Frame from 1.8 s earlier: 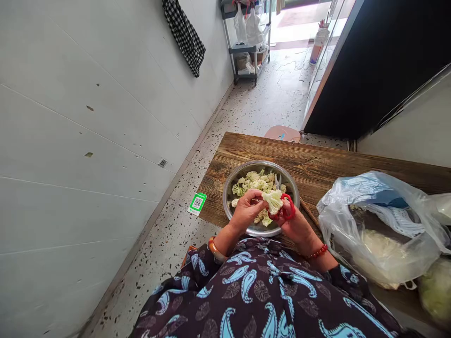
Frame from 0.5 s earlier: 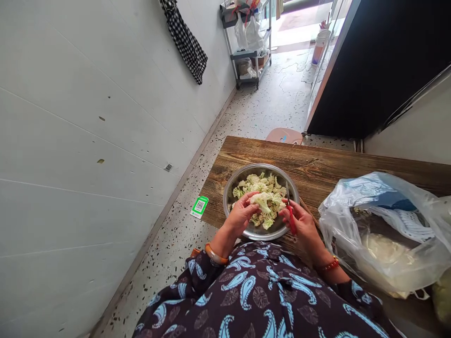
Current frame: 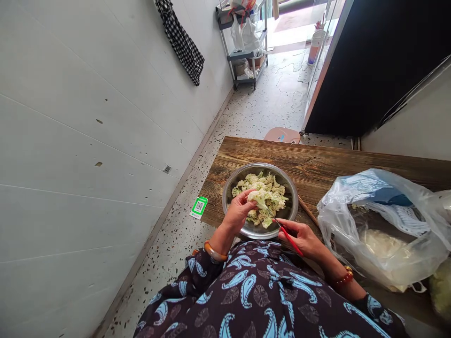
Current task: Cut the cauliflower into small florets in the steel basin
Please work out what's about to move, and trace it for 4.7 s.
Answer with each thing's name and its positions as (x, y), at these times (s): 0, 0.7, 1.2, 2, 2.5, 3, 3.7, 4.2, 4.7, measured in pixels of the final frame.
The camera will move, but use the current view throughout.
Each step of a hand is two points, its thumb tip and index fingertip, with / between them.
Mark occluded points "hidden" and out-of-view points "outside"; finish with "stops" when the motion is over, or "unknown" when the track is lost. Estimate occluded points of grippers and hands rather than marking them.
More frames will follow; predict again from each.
red-handled scissors: (288, 237) (282, 232) (282, 227) (280, 227) (284, 230) (282, 229) (283, 208) stops
large cauliflower floret: (259, 198) (256, 198) (258, 198) (258, 197) (259, 198) (259, 197) (268, 203) (269, 207) (272, 209)
left hand: (259, 202)/(256, 191) (258, 204)/(255, 191) (260, 204)/(257, 190) (261, 202)/(258, 190) (261, 202)/(259, 191) (262, 201)/(260, 191) (266, 201)/(265, 201) (275, 211)/(274, 203) (273, 211)/(274, 211)
right hand: (277, 235)/(271, 224) (275, 234)/(271, 223) (275, 231)/(271, 219) (275, 229)/(271, 222) (274, 227)/(271, 230) (273, 227)/(274, 232) (277, 214)/(280, 199) (276, 211)/(276, 196) (274, 211)/(278, 197)

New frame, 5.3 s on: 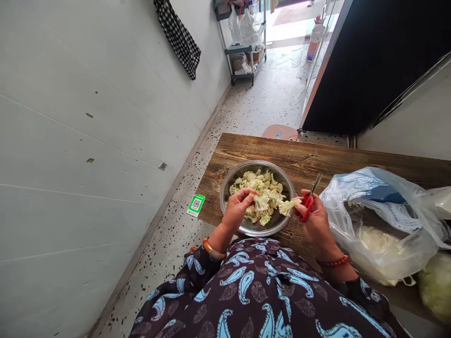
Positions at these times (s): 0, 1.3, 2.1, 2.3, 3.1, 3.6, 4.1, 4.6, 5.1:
red-handled scissors: (308, 201) (275, 210) (272, 217) (272, 216) (273, 215) (274, 215) (275, 219) (272, 220) (273, 222)
left hand: (257, 196)/(258, 195) (237, 206)/(239, 204) (238, 196)/(241, 188) (238, 196)/(240, 190) (242, 208)/(245, 207) (239, 202)/(240, 201) (240, 201)/(241, 200) (243, 193)/(247, 195) (237, 197)/(240, 196)
right hand: (296, 203)/(302, 192) (267, 211)/(271, 206) (265, 219)/(267, 209) (267, 218)/(269, 208) (267, 216)/(268, 210) (268, 213)/(269, 209) (269, 216)/(268, 212) stops

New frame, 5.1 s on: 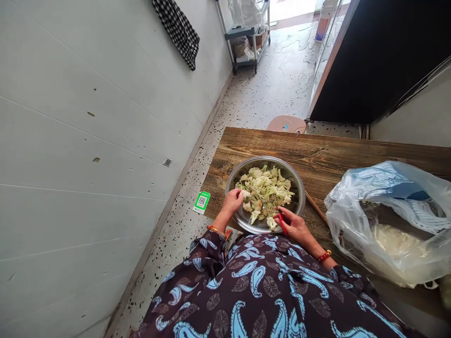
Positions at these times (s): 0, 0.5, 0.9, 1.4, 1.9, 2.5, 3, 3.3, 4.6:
red-handled scissors: (281, 222) (303, 208) (302, 207) (304, 207) (303, 207) (304, 205) (304, 206) (304, 206) (288, 226)
cauliflower floret: hidden hidden hidden hidden hidden hidden hidden (254, 181) (262, 193)
left hand: (243, 196)/(246, 194) (262, 207)/(268, 199) (254, 201)/(253, 203) (265, 201)/(270, 191) (260, 194)/(262, 188) (259, 213)/(263, 204) (258, 192)/(262, 183) (256, 182)/(256, 179) (261, 200)/(260, 185)
right hand: (276, 220)/(275, 209) (299, 201)/(296, 200) (298, 201)/(296, 199) (298, 200)/(295, 198) (298, 200)/(295, 198) (299, 199)/(296, 197) (299, 199)/(296, 197) (299, 200)/(295, 198) (280, 226)/(276, 214)

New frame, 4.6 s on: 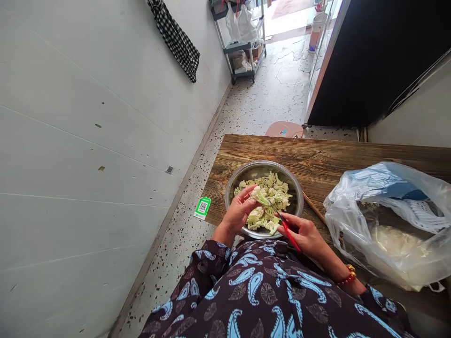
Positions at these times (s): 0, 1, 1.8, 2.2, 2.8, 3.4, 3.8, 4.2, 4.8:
red-handled scissors: (285, 227) (286, 231) (293, 223) (289, 210) (285, 209) (297, 208) (292, 210) (294, 210) (297, 209)
cauliflower floret: (259, 195) (261, 199) (262, 199) (274, 208) (276, 210) (262, 206) hidden hidden hidden
left hand: (259, 202)/(258, 187) (260, 204)/(260, 190) (259, 200)/(261, 194) (270, 205)/(275, 210) (280, 213)/(280, 208) (260, 200)/(258, 202) (247, 204)/(249, 205) (257, 199)/(257, 194) (249, 187)/(251, 185)
right hand: (278, 228)/(275, 217) (277, 232)/(270, 226) (283, 226)/(278, 215) (280, 214)/(283, 198) (277, 214)/(279, 199) (286, 210)/(289, 198) (284, 210)/(286, 201) (287, 206)/(289, 202) (288, 206)/(290, 203)

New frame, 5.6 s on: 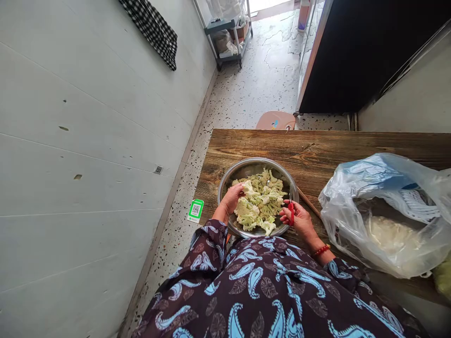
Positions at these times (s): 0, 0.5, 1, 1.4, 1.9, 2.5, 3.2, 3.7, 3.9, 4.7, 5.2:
red-handled scissors: (291, 209) (291, 210) (291, 208) (292, 208) (291, 208) (292, 208) (291, 209) (293, 211) (293, 210) (282, 215) (283, 211)
cauliflower floret: hidden hidden hidden hidden hidden hidden (257, 176) (258, 180) (260, 181) (262, 194) (254, 190)
left hand: (245, 187)/(249, 185) (248, 194)/(254, 186) (273, 203)/(277, 190) (255, 200)/(259, 199) (264, 187)/(267, 182) (266, 182)/(268, 176) (253, 175)/(251, 175) (255, 181)/(254, 175) (257, 182)/(258, 176) (266, 197)/(261, 190) (256, 194)/(252, 186)
right hand: (283, 208)/(284, 202) (283, 210)/(284, 203) (283, 209)/(284, 203) (284, 208)/(284, 203) (284, 207)/(284, 202) (284, 206)/(284, 202) (284, 209)/(284, 203) (285, 210)/(284, 204) (284, 210)/(284, 204) (274, 215)/(268, 210) (277, 209)/(273, 207)

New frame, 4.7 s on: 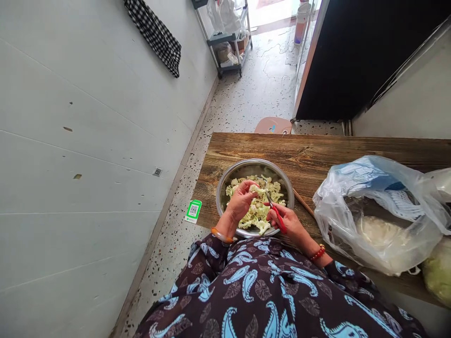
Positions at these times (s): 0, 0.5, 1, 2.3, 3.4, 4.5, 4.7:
red-handled scissors: (276, 211) (277, 208) (291, 207) (292, 206) (286, 211) (283, 214) (278, 224)
cauliflower floret: hidden hidden hidden hidden (266, 185) (253, 202) (252, 202)
left hand: (260, 193)/(255, 187) (252, 191)/(248, 184) (266, 191)/(270, 182) (270, 185)/(270, 182) (262, 182)/(265, 183) (259, 205)/(257, 201) (259, 204)/(255, 202)
right hand: (268, 210)/(263, 207) (271, 205)/(267, 204) (290, 199)/(284, 199) (288, 199)/(283, 199) (280, 205)/(277, 202) (272, 216)/(273, 202) (269, 224)/(267, 210)

